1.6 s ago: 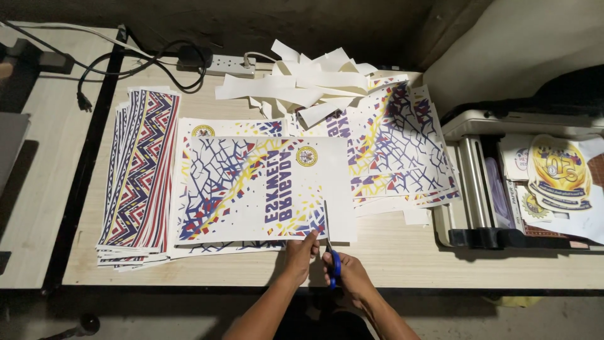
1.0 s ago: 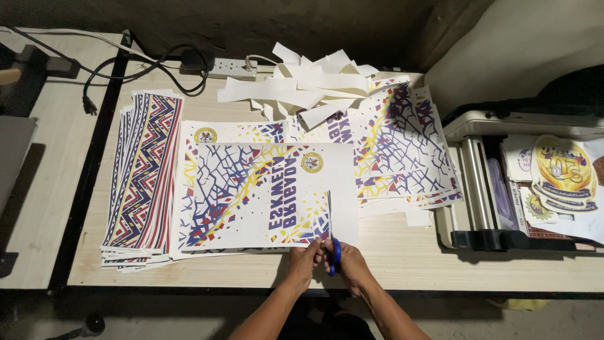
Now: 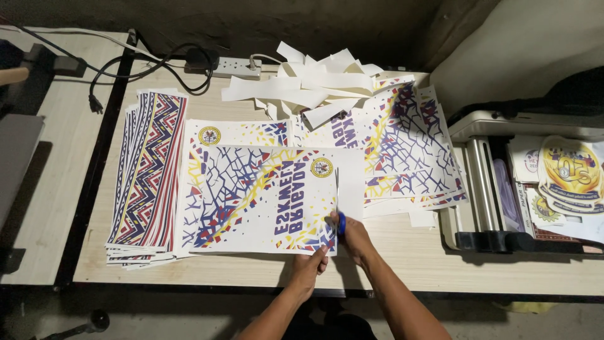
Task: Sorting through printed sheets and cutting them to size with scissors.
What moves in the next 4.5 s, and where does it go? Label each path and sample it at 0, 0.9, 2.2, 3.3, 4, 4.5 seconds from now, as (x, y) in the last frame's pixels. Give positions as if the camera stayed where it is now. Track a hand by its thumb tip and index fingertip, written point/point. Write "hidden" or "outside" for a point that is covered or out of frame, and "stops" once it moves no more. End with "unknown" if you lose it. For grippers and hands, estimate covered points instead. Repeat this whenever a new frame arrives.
blue-handled scissors: (339, 210) (342, 185) (386, 236) (455, 196) (496, 181) (485, 175)
Brigada Eskwela printed sheet: (266, 200) (266, 197) (273, 204) (272, 178) (343, 193) (385, 195)
white paper offcut strip: hidden (355, 182) (355, 199) (308, 85) stops
left hand: (326, 247)/(323, 245) (326, 247)/(323, 244) (351, 150)/(353, 152) (305, 139)/(307, 120) (339, 151)/(336, 148) (297, 145)/(299, 139)
right hand: (332, 213)/(327, 223) (335, 187)/(334, 197) (381, 248)/(385, 243) (451, 195)/(462, 193) (496, 198)/(515, 190) (392, 238)/(389, 189)

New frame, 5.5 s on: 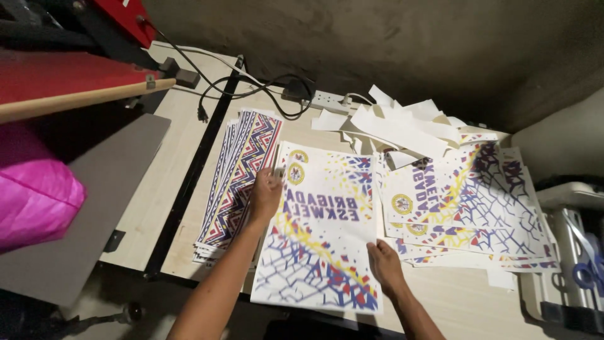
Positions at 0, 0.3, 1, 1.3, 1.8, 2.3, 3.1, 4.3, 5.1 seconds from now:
Brigada Eskwela printed sheet: (319, 231) (319, 213) (323, 214) (323, 214) (323, 214) (323, 214) (323, 214) (323, 214) hidden
Brigada Eskwela printed sheet: (458, 198) (458, 198) (458, 198) (458, 198) (456, 195) (416, 226) (328, 227) (326, 219) (301, 251)
left hand: (283, 184)/(272, 171) (305, 222)/(302, 201) (311, 248)/(309, 213) (309, 249)/(306, 213) (304, 251)/(302, 215) (379, 274)/(371, 220) (265, 201)/(273, 210) (260, 198)/(274, 188) (242, 148)/(256, 155)
right hand: (371, 244)/(363, 244) (364, 223)/(357, 225) (406, 222)/(410, 212) (398, 228)/(400, 210) (403, 221)/(407, 223) (389, 237)/(391, 242) (403, 176)/(397, 186) (457, 163)/(440, 166) (419, 173)/(410, 155)

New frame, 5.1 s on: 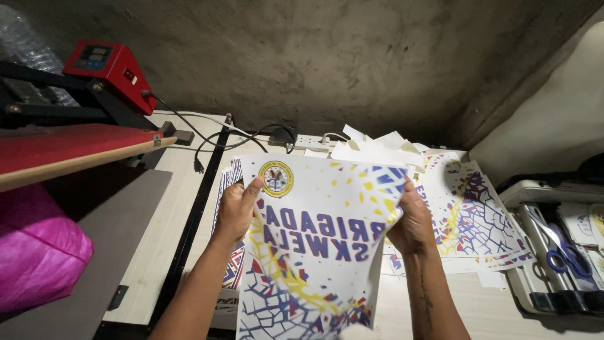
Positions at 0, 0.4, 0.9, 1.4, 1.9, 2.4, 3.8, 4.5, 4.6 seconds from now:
Brigada Eskwela printed sheet: (316, 255) (311, 244) (318, 241) (318, 247) stops
Brigada Eskwela printed sheet: (448, 208) (448, 208) (448, 208) (448, 208) (448, 208) (448, 208) (436, 215) (463, 209) (468, 212)
left hand: (258, 180)/(267, 186) (256, 189)/(261, 190) (294, 238)/(290, 223) (311, 278)/(310, 242) (307, 281)/(309, 244) (309, 281)/(310, 244) (363, 268)/(361, 236) (435, 273)/(429, 273) (464, 270)/(473, 283)
right hand: (396, 184)/(387, 173) (363, 218)/(357, 224) (362, 232)/(360, 236) (386, 237)/(391, 236) (398, 264)/(407, 254) (398, 263)/(406, 252) (509, 252)/(513, 246) (516, 234)/(519, 231) (520, 241)/(521, 235)

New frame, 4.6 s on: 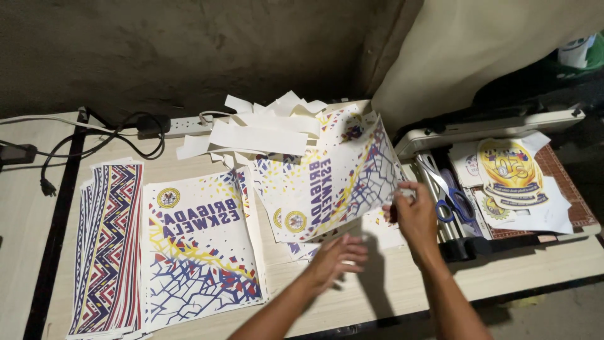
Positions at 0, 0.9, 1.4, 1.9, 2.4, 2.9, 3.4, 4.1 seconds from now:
Brigada Eskwela printed sheet: (330, 179) (296, 238) (183, 232) (201, 234) (197, 241) stops
Brigada Eskwela printed sheet: hidden (360, 165) (360, 165) (360, 165) (360, 165) (360, 165) (327, 177) (310, 222)
left hand: (347, 235)/(362, 243) (253, 263)/(261, 255) (138, 254)/(143, 243) (188, 266)/(178, 231) (185, 272)/(176, 234) (261, 244)/(263, 232) (280, 221)/(284, 215) (256, 232)/(242, 233)
right hand: (396, 194)/(400, 185) (364, 215)/(347, 202) (239, 204)/(241, 208) (254, 207)/(262, 204) (269, 210)/(269, 199) (310, 232)/(311, 224) (331, 232)/(331, 221) (329, 182)/(341, 157)

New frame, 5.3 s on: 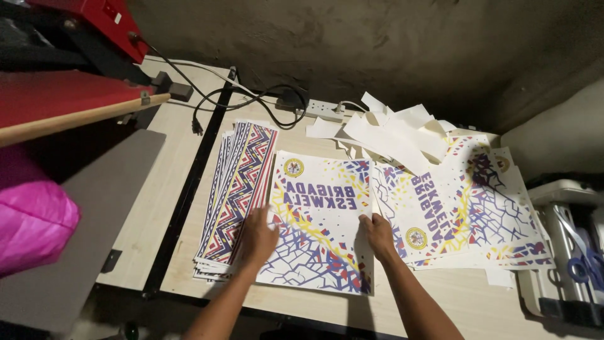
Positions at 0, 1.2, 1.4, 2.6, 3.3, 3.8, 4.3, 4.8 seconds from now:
Brigada Eskwela printed sheet: (451, 203) (451, 203) (435, 209) (444, 209) (459, 264) (336, 233) (318, 220) (316, 227)
left hand: (277, 223)/(266, 206) (342, 257)/(338, 235) (377, 268)/(376, 248) (429, 259)/(429, 258) (422, 257)/(412, 256) (251, 153)/(249, 143) (284, 227)/(281, 216) (295, 274)/(296, 238)
right hand: (363, 215)/(360, 221) (408, 268)/(422, 247) (410, 266)/(418, 255) (452, 274)/(451, 272) (453, 213)/(461, 189) (388, 214)/(383, 216) (362, 223)/(360, 225) (357, 234)/(362, 218)

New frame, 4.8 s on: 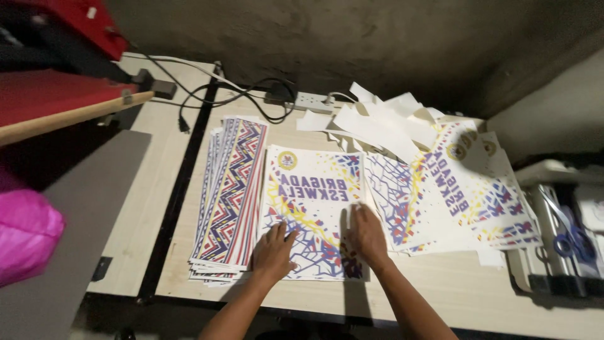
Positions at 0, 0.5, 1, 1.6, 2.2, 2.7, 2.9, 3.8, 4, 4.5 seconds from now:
Brigada Eskwela printed sheet: (437, 194) (437, 194) (437, 194) (432, 196) (438, 211) (427, 224) (428, 236) (305, 216) (309, 216) (312, 219)
left hand: (295, 267)/(295, 232) (298, 263)/(295, 233) (364, 266)/(363, 247) (377, 254)/(372, 241) (417, 225)/(425, 236) (418, 259)/(415, 258) (416, 269)/(413, 269) (245, 268)/(230, 260) (265, 258)/(257, 243) (323, 272)/(322, 239)
right hand: (354, 224)/(358, 209) (397, 240)/(400, 230) (390, 255)/(403, 243) (415, 245)/(416, 240) (473, 282)/(472, 272) (478, 285)/(470, 283) (470, 277)/(454, 273) (352, 220)/(347, 216) (354, 221)/(351, 219) (396, 235)/(404, 230)

